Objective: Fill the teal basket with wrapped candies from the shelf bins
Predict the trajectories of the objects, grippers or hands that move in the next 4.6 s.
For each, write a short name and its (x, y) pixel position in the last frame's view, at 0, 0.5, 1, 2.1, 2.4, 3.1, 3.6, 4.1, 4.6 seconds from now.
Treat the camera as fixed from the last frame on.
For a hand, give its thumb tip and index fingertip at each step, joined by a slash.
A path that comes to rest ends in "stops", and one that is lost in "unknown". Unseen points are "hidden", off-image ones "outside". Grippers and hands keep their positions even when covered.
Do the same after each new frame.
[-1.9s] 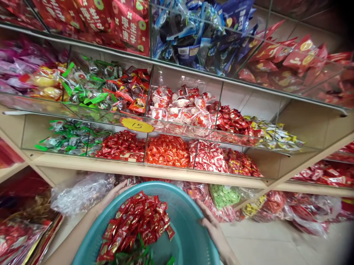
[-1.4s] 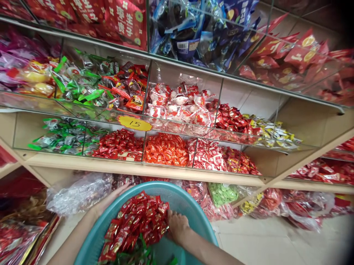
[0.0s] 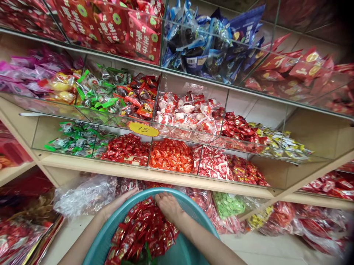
teal plastic basket: (153, 239) (154, 235) (156, 241) (156, 249) (156, 246) (157, 241) (158, 238) (158, 240) (155, 245)
orange-red wrapped candy: hidden hidden hidden hidden hidden hidden hidden (178, 163) (173, 219)
right hand: (162, 204)/(157, 201) (169, 184)/(167, 184) (181, 167)/(183, 166) (177, 250)/(178, 252) (173, 255)/(175, 255) (178, 206)/(176, 210) (177, 166)/(176, 166) (179, 163)/(178, 166) (182, 228)/(181, 230)

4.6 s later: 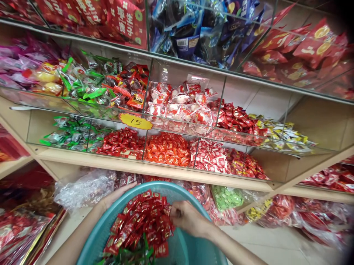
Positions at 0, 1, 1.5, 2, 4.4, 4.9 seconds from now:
teal plastic basket: (150, 236) (152, 230) (153, 222) (154, 223) hidden hidden
right hand: (176, 220)/(175, 223) (177, 207)/(177, 209) (172, 150)/(177, 150) (180, 148)/(181, 150) (175, 153)/(176, 159) (175, 153)/(176, 158)

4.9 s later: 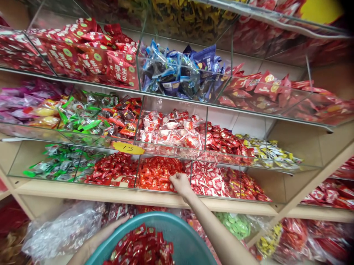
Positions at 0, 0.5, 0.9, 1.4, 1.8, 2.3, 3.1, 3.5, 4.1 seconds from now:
orange-red wrapped candy: (168, 179) (170, 192) outside hidden hidden hidden hidden hidden hidden
orange-red wrapped candy: hidden hidden hidden hidden hidden (166, 177) (167, 218) outside hidden
right hand: (171, 178)/(171, 183) (174, 190)/(178, 195) outside outside (174, 208)/(174, 213) (165, 176)/(172, 174) (173, 227)/(173, 219) outside outside

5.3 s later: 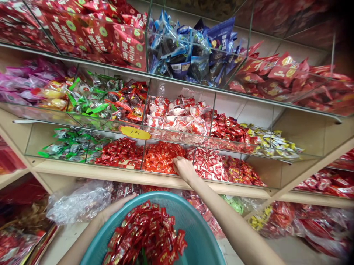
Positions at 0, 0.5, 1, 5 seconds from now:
teal plastic basket: (153, 241) (153, 247) (152, 249) hidden
orange-red wrapped candy: (174, 163) (167, 203) (176, 243) hidden
right hand: (177, 164)/(175, 165) (177, 205)/(175, 208) (180, 245)/(180, 241) (178, 167)/(179, 171)

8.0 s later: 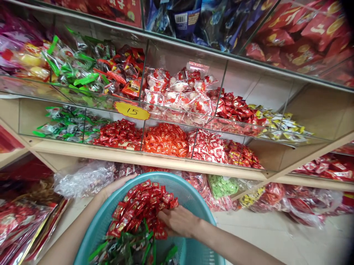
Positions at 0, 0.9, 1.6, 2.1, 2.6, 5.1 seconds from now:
teal plastic basket: (148, 228) (152, 222) (151, 220) (151, 224) hidden hidden
orange-red wrapped candy: hidden hidden (167, 146) (170, 155) (168, 208) hidden
right hand: (165, 228)/(162, 220) (165, 159)/(164, 159) (164, 148)/(168, 147) (172, 161)/(176, 160) (173, 218)/(172, 215) (179, 198)/(176, 199)

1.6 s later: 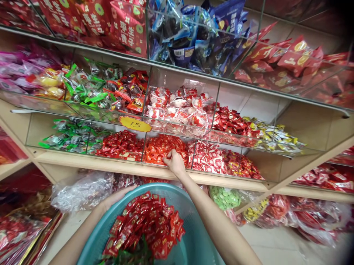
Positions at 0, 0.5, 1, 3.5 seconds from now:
orange-red wrapped candy: (168, 156) (171, 166) (168, 222) hidden
right hand: (165, 158)/(168, 157) (173, 172)/(176, 171) (174, 234)/(173, 230) (180, 211)/(177, 212)

